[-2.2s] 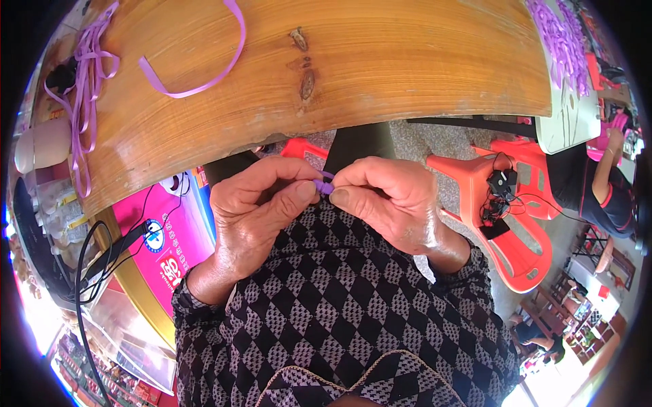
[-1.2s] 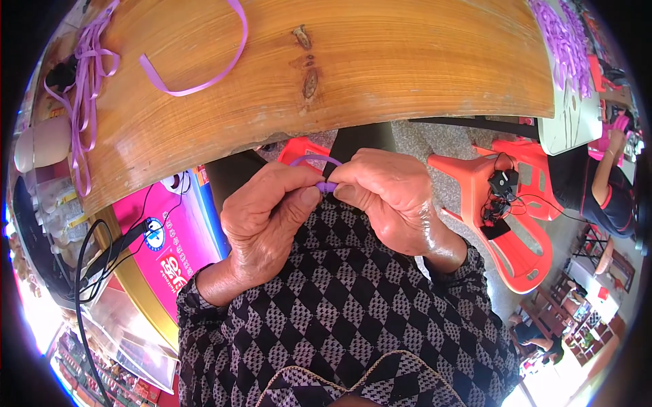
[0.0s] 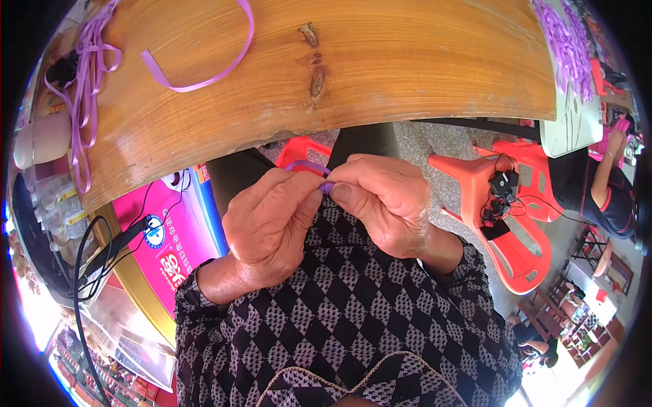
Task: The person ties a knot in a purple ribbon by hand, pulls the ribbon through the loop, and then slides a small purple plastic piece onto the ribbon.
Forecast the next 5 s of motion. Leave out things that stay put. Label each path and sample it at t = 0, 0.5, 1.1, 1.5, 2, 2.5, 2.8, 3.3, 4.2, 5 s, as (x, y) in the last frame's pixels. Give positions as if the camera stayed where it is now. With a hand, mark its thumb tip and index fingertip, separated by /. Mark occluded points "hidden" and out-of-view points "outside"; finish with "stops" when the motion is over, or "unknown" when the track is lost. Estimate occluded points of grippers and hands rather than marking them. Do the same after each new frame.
purple ribbon loop with plastic clasp: (325, 185) (317, 178) (314, 180) (308, 187) (315, 186) (313, 186) (308, 191) (299, 177) (306, 197) (299, 189)
left hand: (320, 194)/(319, 181) (314, 185)/(313, 172) (306, 186)/(306, 172) (309, 191)/(302, 181) (311, 192)/(307, 180) (299, 182)/(300, 179) (304, 190)/(297, 184) (289, 177)/(287, 168) (308, 194)/(300, 185) (290, 186)/(290, 175)
right hand: (330, 192)/(330, 182) (320, 192)/(319, 188) (330, 177)/(322, 178) (319, 183)/(315, 195) (321, 188)/(319, 191) (324, 184)/(320, 190) (314, 195)/(317, 191) (306, 175)/(306, 179) (314, 198)/(317, 196) (302, 189)/(305, 182)

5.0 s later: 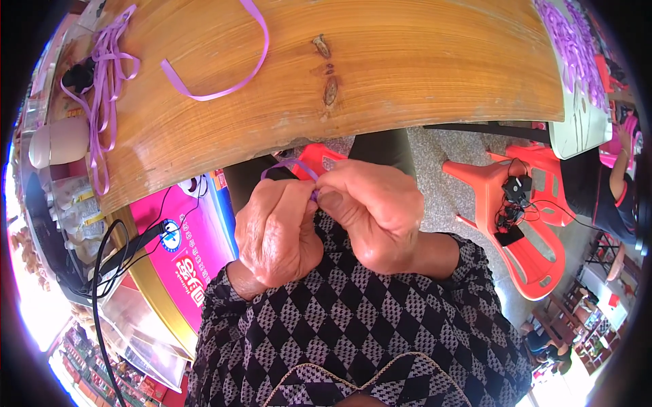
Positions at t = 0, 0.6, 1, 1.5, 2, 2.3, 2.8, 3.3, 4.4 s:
purple ribbon loop with plastic clasp: (315, 192) (327, 197) (327, 202) (326, 204) (330, 214) (330, 212) (329, 212) (323, 208) (325, 189)
left hand: (307, 190)/(307, 179) (321, 207)/(319, 182) (323, 212)/(317, 193) (326, 212)/(315, 197) (333, 223)/(319, 207) (331, 224)/(321, 203) (327, 213)/(320, 197) (317, 204)/(313, 194) (314, 192)/(320, 187)
right hand: (317, 193)/(320, 186) (330, 212)/(341, 191) (330, 213)/(343, 194) (330, 213)/(340, 195) (331, 224)/(344, 207) (335, 227)/(343, 200) (332, 225)/(341, 203) (323, 220)/(336, 203) (334, 187)/(335, 190)

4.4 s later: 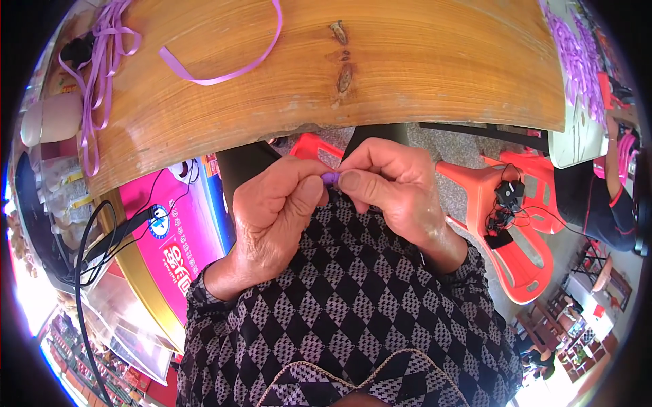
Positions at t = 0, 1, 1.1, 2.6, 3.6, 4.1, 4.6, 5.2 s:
purple ribbon loop with plastic clasp: (330, 178) (328, 183) (328, 183) (331, 191) (329, 179) (331, 190) (330, 187) (328, 184)
left hand: (319, 180)/(324, 176) (320, 181)/(328, 179) (320, 181)/(327, 179) (328, 192)/(327, 183) (319, 185)/(320, 171) (324, 188)/(323, 183) (326, 191)/(327, 182) (317, 189)/(317, 176)
right hand: (340, 177)/(340, 179) (341, 177)/(340, 185) (340, 178)/(340, 185) (332, 200)/(338, 195) (329, 192)/(340, 165) (332, 202)/(345, 188) (330, 210)/(342, 180) (331, 199)/(337, 175)

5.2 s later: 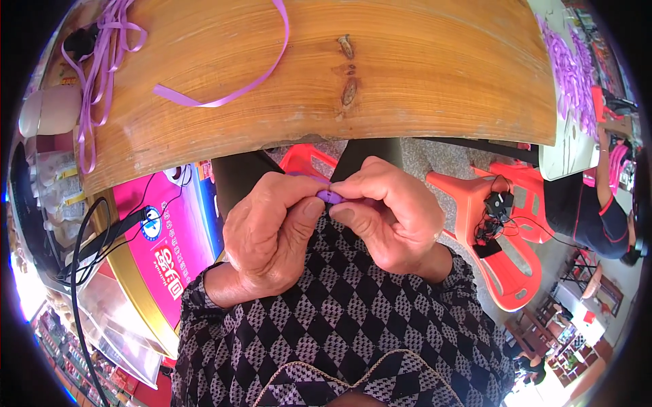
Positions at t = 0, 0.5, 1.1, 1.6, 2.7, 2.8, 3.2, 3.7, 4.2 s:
purple ribbon loop with plastic clasp: (329, 195) (330, 207) (334, 193) (332, 211) (334, 192) (332, 192) (332, 195) (333, 193) (334, 190)
left hand: (318, 199)/(319, 186) (314, 207)/(320, 195) (328, 204)/(329, 192) (326, 219)/(321, 202) (328, 201)/(331, 188) (327, 202)/(330, 187) (328, 201)/(325, 188) (322, 192)/(330, 185) (318, 187)/(329, 186)
right hand: (332, 209)/(338, 187) (336, 207)/(342, 197) (340, 200)/(346, 179) (334, 216)/(344, 205) (339, 192)/(347, 177) (338, 193)/(346, 179) (337, 202)/(340, 181) (343, 196)/(344, 183) (347, 193)/(345, 187)

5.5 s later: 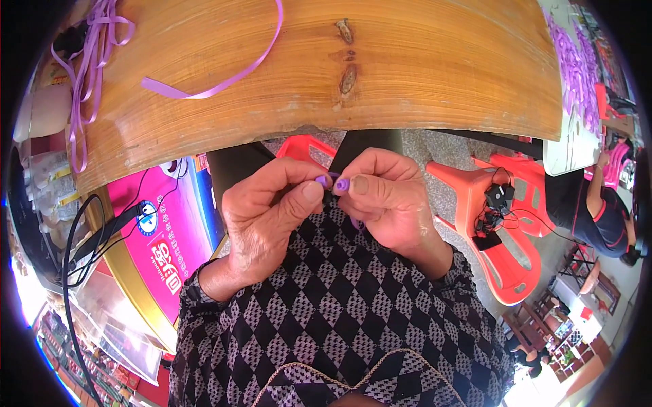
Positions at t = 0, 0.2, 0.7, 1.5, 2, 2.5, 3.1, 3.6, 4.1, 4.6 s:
purple ribbon loop with plastic clasp: (332, 182) (330, 186) (328, 191) (331, 205) (333, 201) (334, 206) (330, 208) (333, 217) (334, 220) (341, 251)
left hand: (318, 188)/(321, 176) (322, 195)/(320, 182) (323, 199)/(321, 184) (328, 210)/(327, 202) (334, 211)/(330, 197) (330, 213)/(328, 193) (326, 208)/(324, 194) (331, 217)/(327, 200) (335, 222)/(331, 206) (341, 255)/(346, 238)
right hand: (355, 181)/(348, 184) (346, 184)/(342, 181) (340, 197)/(343, 186) (334, 212)/(343, 197) (333, 210)/(345, 194) (340, 212)/(353, 196) (331, 217)/(345, 198) (335, 222)/(347, 207) (340, 232)/(347, 202) (345, 265)/(348, 230)

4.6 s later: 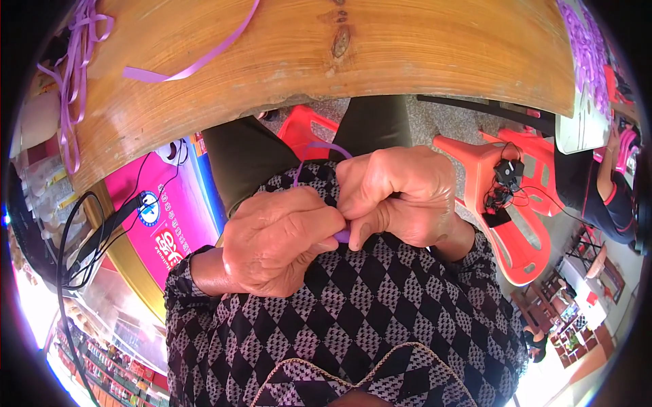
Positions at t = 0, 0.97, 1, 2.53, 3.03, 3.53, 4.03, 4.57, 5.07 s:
purple ribbon loop with plastic clasp: (341, 235) (324, 190) (322, 190) hidden hidden hidden hidden hidden hidden
purple ribbon strip: (236, 36) (236, 36) (236, 36) outside (220, 27) hidden (224, 110) (232, 5) outside
left hand: (342, 239)/(346, 221) (315, 207)/(310, 173) (315, 203)/(309, 170) unknown
right hand: (346, 250)/(349, 211) (340, 201)/(350, 168) (340, 199)/(350, 168) (292, 15)/outside (246, 113)/(232, 112) outside (374, 24)/outside unknown

